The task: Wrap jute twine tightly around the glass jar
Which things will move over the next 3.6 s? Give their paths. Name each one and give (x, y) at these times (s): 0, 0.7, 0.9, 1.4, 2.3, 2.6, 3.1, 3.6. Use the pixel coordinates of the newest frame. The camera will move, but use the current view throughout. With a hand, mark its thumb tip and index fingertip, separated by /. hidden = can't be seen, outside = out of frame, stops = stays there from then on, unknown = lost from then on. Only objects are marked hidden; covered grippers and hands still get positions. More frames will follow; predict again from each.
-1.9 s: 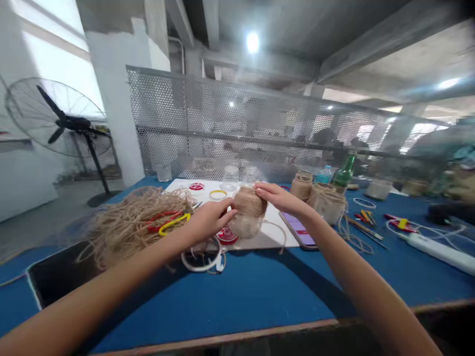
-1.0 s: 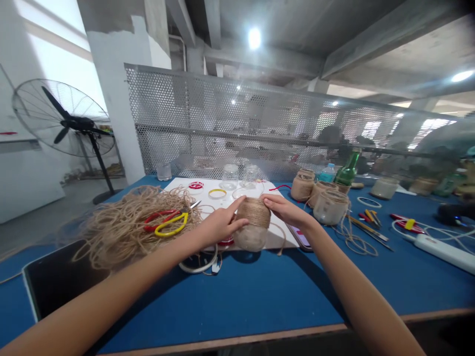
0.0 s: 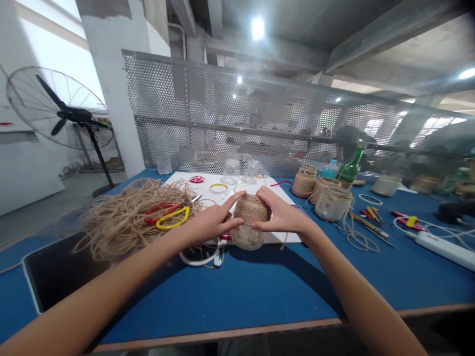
twine-wrapped glass jar: (249, 222) (251, 220) (252, 221) (254, 220) (228, 204) (236, 208) (235, 208) (240, 212)
left hand: (242, 222)/(244, 193) (251, 224)/(247, 196) (251, 224)/(249, 197) (247, 226)/(246, 194) (225, 205)/(225, 181) (235, 211)/(236, 184) (236, 209)/(236, 184) (238, 215)/(238, 186)
right hand: (253, 227)/(260, 209) (253, 227)/(251, 202) (255, 226)/(254, 204) (259, 226)/(258, 204) (233, 205)/(234, 189) (244, 212)/(243, 194) (240, 202)/(237, 190) (244, 187)/(244, 195)

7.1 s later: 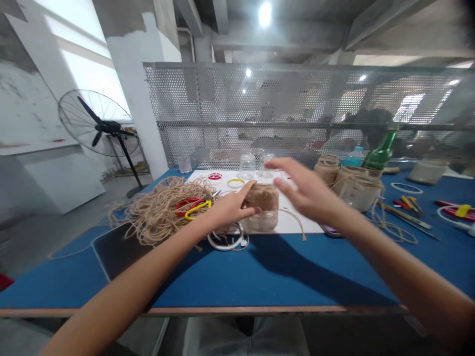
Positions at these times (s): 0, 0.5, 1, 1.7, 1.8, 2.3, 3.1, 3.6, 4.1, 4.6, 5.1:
right hand: (270, 185)/(263, 170) (265, 182)/(263, 191) (267, 183)/(269, 194) (270, 185)/(270, 196) (267, 187)/(269, 197) (267, 187)/(270, 196) (270, 188)/(269, 195) (265, 188)/(268, 199) (267, 187)/(277, 198) (267, 187)/(269, 198) (265, 188)/(257, 191)

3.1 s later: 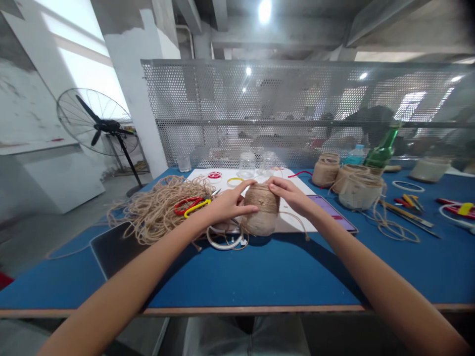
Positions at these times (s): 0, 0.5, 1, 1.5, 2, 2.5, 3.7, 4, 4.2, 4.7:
left hand: (257, 210)/(256, 183) (265, 215)/(262, 184) (261, 214)/(257, 179) (258, 212)/(254, 183) (262, 214)/(253, 182) (258, 213)/(257, 182) (256, 210)/(254, 181) (257, 211)/(255, 182) stops
right hand: (270, 186)/(270, 193) (265, 187)/(268, 198) (267, 186)/(277, 197) (268, 186)/(270, 197) (265, 187)/(257, 190) (266, 187)/(268, 199) (267, 187)/(264, 197) (270, 189)/(263, 194) stops

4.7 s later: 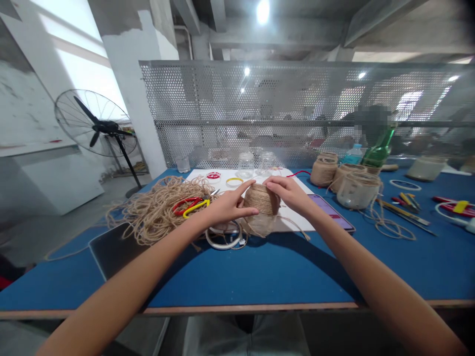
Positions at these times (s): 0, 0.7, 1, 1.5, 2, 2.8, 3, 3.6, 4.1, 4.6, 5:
right hand: (269, 184)/(264, 192) (269, 187)/(270, 193) (270, 188)/(264, 193) (270, 178)/(266, 190) (258, 195)/(269, 198) (264, 192)/(272, 195) (264, 194)/(271, 197) (262, 188)/(264, 189) (258, 191)/(271, 196) stops

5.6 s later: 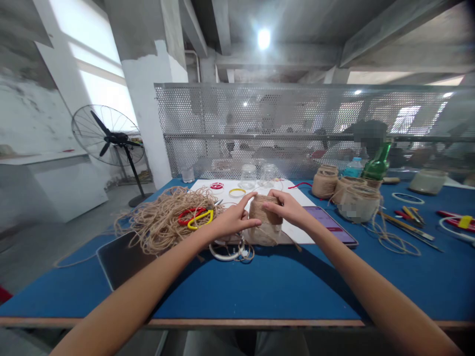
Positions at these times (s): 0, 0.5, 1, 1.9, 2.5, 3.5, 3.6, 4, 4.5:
right hand: (264, 205)/(273, 207) (266, 206)/(274, 207) (268, 209)/(277, 209) (264, 200)/(264, 202) (269, 197)/(270, 209) (270, 195)/(276, 207) stops

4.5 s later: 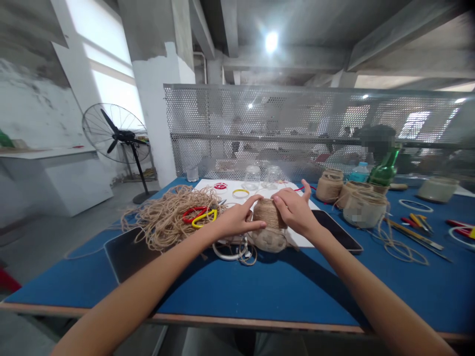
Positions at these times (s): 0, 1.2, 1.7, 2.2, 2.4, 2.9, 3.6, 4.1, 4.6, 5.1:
right hand: (278, 198)/(273, 205) (275, 198)/(275, 208) (276, 199)/(274, 206) (272, 198)/(272, 207) (273, 199)/(273, 209) (275, 198)/(278, 209) (276, 202)/(270, 199) (276, 236)/(265, 234) (275, 251)/(271, 258) (288, 246)/(277, 235)

